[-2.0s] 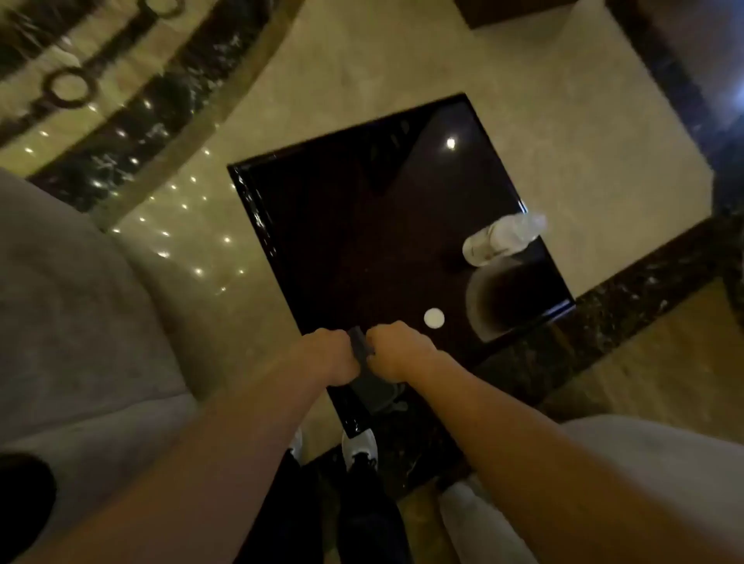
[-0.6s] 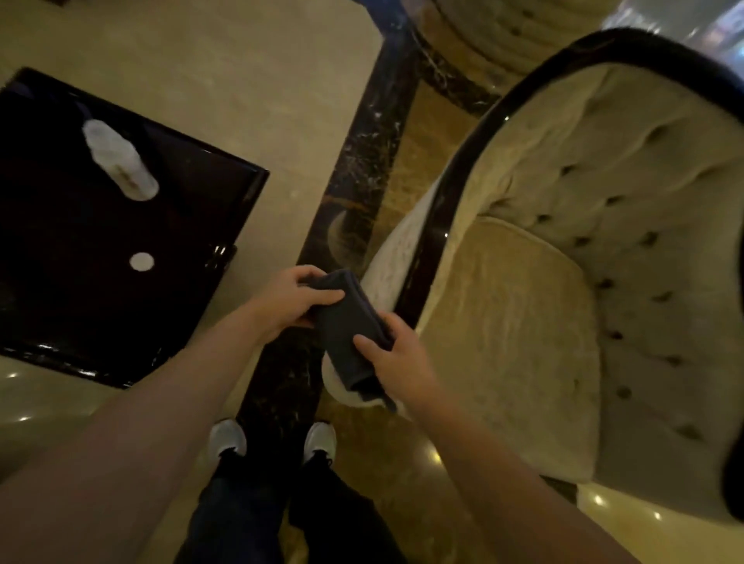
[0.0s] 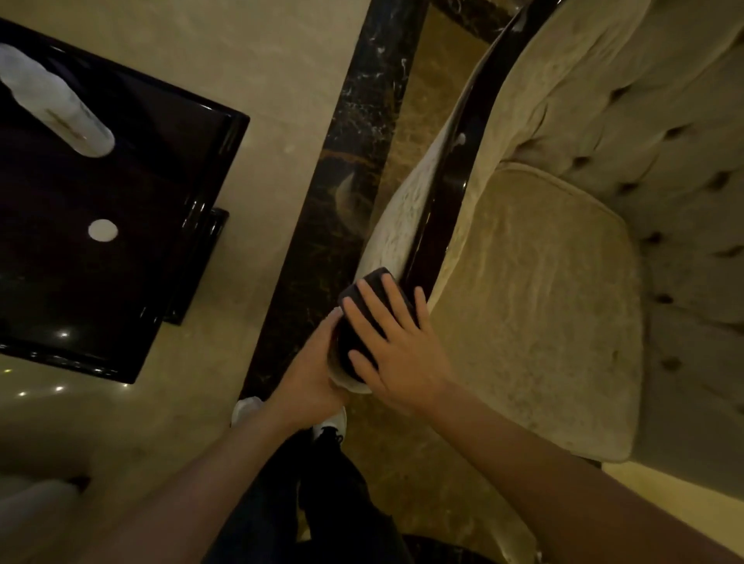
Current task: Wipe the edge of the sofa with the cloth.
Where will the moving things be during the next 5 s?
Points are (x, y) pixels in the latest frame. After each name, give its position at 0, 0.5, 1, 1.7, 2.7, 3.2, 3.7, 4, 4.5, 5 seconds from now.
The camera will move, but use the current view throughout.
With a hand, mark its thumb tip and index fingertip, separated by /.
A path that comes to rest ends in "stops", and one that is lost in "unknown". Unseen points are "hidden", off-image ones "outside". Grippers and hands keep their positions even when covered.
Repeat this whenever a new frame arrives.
dark gray cloth: (372, 314) (374, 320) (376, 309) (415, 231) (480, 60) outside outside outside outside outside
left hand: (368, 379)/(355, 307) (386, 373)/(348, 307) (389, 383)/(344, 309) (429, 351)/(366, 275) (493, 104)/(451, 73) (563, 12)/outside outside outside outside outside
right hand: (354, 344)/(350, 297) (364, 336)/(352, 298) (368, 297)/(370, 274) (421, 274)/(425, 226) (483, 62)/(474, 56) outside outside outside outside outside

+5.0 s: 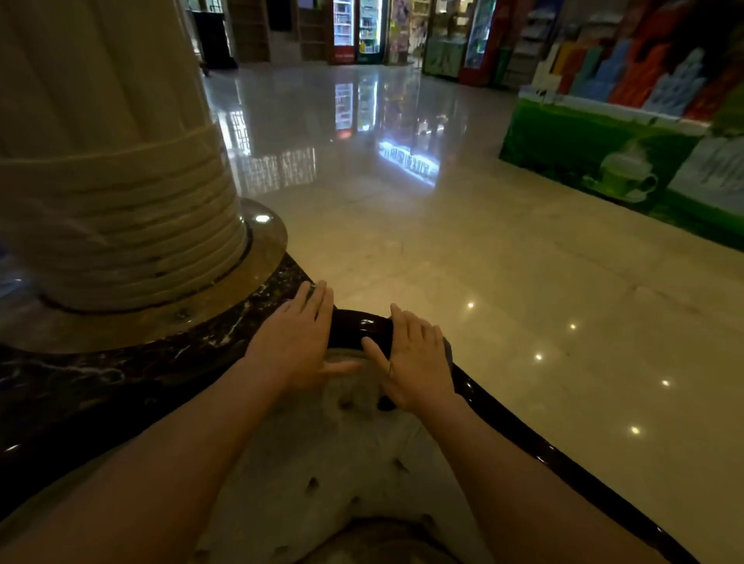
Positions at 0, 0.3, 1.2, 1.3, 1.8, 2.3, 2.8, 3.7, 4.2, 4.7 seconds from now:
dark gray cloth: (418, 363) (496, 414) outside outside outside outside outside outside outside outside
left hand: (363, 362)/(330, 286) (481, 366)/(455, 323) outside/(644, 493) outside/(686, 527) outside outside outside outside outside outside
right hand: (368, 336)/(394, 304) (451, 397)/(482, 361) outside outside outside outside outside outside outside outside

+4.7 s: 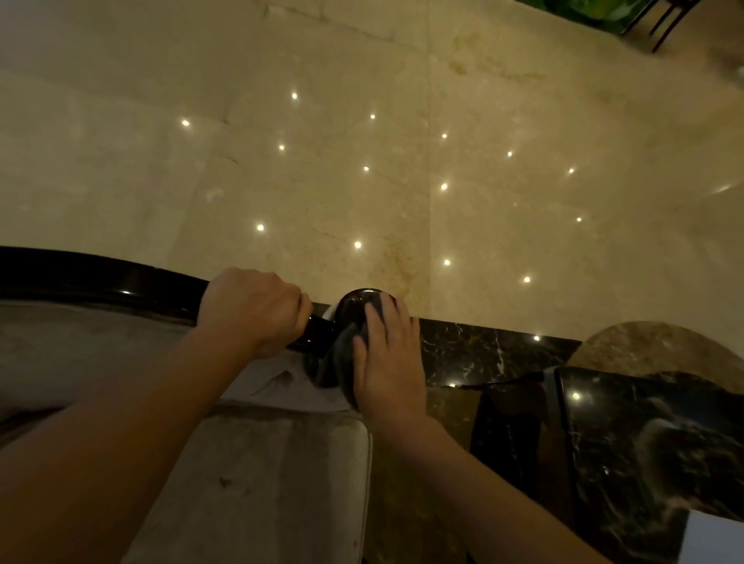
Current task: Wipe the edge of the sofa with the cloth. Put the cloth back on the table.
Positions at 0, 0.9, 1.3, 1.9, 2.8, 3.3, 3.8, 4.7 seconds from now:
dark gray cloth: (346, 349) (359, 333) (354, 347) (331, 231) hidden hidden hidden hidden
left hand: (310, 289)/(283, 307) (305, 295)/(276, 312) (306, 289)/(278, 310) (250, 148)/(310, 218) unknown
right hand: (354, 334)/(368, 302) (376, 294)/(385, 289) (374, 353)/(396, 338) (346, 194)/(320, 151) unknown

